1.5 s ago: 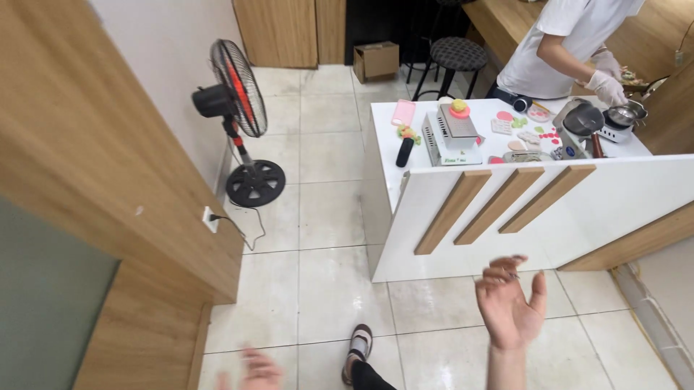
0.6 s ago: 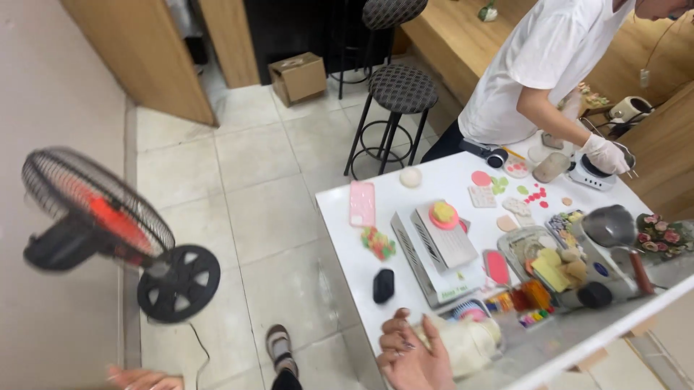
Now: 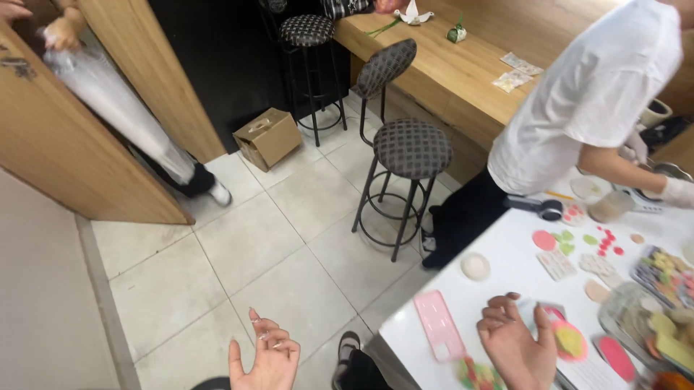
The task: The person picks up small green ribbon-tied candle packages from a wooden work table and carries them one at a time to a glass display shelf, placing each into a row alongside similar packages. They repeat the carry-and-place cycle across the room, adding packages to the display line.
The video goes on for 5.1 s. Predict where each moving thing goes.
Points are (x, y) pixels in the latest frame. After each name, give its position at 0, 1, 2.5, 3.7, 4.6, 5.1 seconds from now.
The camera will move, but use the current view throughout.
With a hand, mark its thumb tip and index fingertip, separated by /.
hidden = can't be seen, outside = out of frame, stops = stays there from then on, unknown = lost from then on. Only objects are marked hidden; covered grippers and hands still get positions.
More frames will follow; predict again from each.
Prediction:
small green leaf-print package with ribbon: (457, 34) (457, 34) (457, 34) (445, 24) outside outside
left hand: (231, 339)/(252, 311) (275, 54)/(290, 50) outside/(420, 7) (441, 10)/(436, 24) outside outside
right hand: (542, 307)/(517, 298) (428, 93)/(421, 89) outside outside outside outside

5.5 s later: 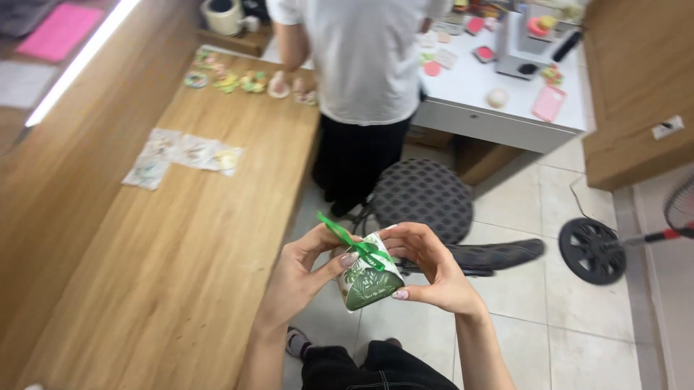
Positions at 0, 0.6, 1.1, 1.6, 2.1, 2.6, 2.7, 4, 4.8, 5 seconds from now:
small green leaf-print package with ribbon: (369, 274) outside outside outside outside outside outside outside outside outside
left hand: (352, 260)/(356, 244) (643, 232)/(641, 226) (689, 153)/(685, 154) outside outside outside outside outside outside outside
right hand: (394, 298)/(392, 230) (642, 292)/(665, 244) outside outside outside outside outside outside outside outside

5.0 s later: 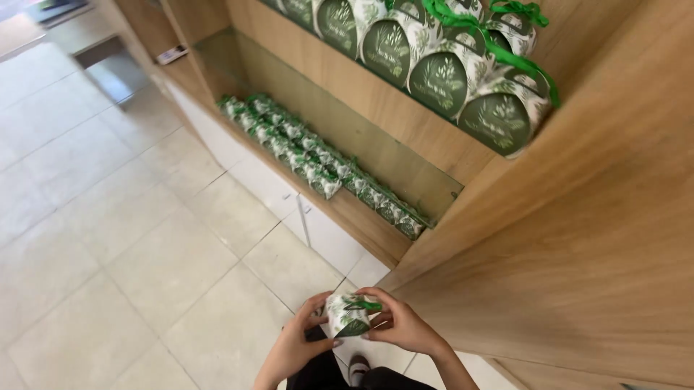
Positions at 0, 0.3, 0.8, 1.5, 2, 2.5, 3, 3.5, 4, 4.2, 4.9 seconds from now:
small green leaf-print package with ribbon: (349, 315) (339, 178) (356, 137) (370, 137) (379, 122) (379, 122) (379, 122) (379, 122) hidden hidden hidden
left hand: (337, 342)/(327, 290) (329, 236)/(327, 235) (332, 184)/(351, 199) (342, 175)/(359, 196) (345, 175)/(361, 194) (341, 179)/(357, 197) (386, 201)/(399, 218) (412, 242)/(428, 266) (415, 278)/(429, 305) (423, 273)/(436, 300) (492, 297)/(508, 323)
right hand: (364, 337)/(355, 292) (351, 246)/(364, 224) (357, 204)/(375, 191) (366, 200)/(381, 196) (369, 202)/(394, 198) (382, 213)/(407, 211) (411, 278)/(434, 292) (414, 365)/(435, 385) outside (420, 385)/outside outside

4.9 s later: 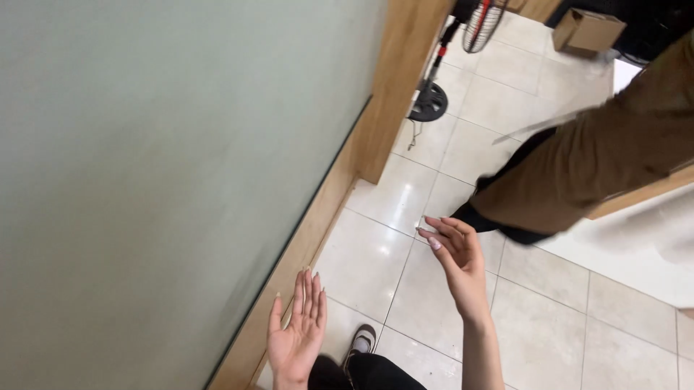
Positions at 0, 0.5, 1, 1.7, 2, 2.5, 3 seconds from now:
left hand: (281, 294)/(304, 269) (377, 105)/(395, 102) (456, 10)/(471, 14) outside outside outside outside
right hand: (436, 241)/(443, 219) (495, 93)/(505, 84) (567, 29)/(578, 30) (643, 4)/(639, 10) outside outside outside

